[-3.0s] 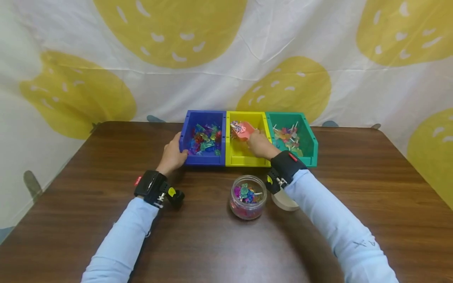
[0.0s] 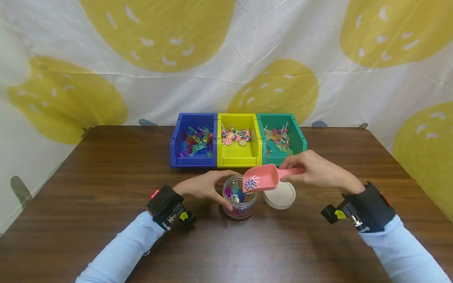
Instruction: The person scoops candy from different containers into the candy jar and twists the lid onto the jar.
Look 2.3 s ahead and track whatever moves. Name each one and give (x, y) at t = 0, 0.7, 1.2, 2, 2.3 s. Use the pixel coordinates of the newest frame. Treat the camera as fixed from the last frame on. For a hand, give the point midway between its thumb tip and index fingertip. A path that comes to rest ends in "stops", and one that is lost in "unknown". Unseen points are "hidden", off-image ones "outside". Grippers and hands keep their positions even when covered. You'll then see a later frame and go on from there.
pink plastic scoop: (265, 177) (268, 173) (269, 162) (287, 148) hidden
scoopful of striped swirl lollipops: (251, 183) (245, 198) stops
left hand: (233, 186) (233, 187) (228, 174) (177, 139) unknown
right hand: (274, 176) (275, 171) (278, 160) (288, 142) unknown

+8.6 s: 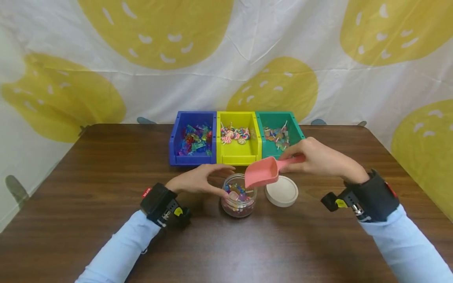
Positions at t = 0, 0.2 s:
pink plastic scoop: (265, 171) (263, 155)
left hand: (228, 177) (217, 160)
right hand: (273, 166) (269, 154)

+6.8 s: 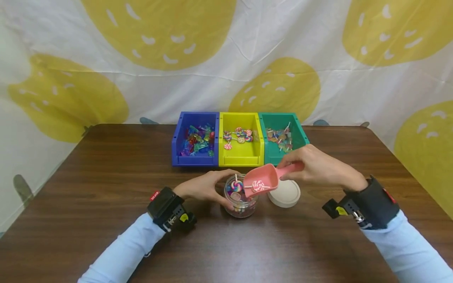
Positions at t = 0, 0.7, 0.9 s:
scoopful of rainbow and pink swirl lollipops: (248, 186) (241, 191) (241, 191)

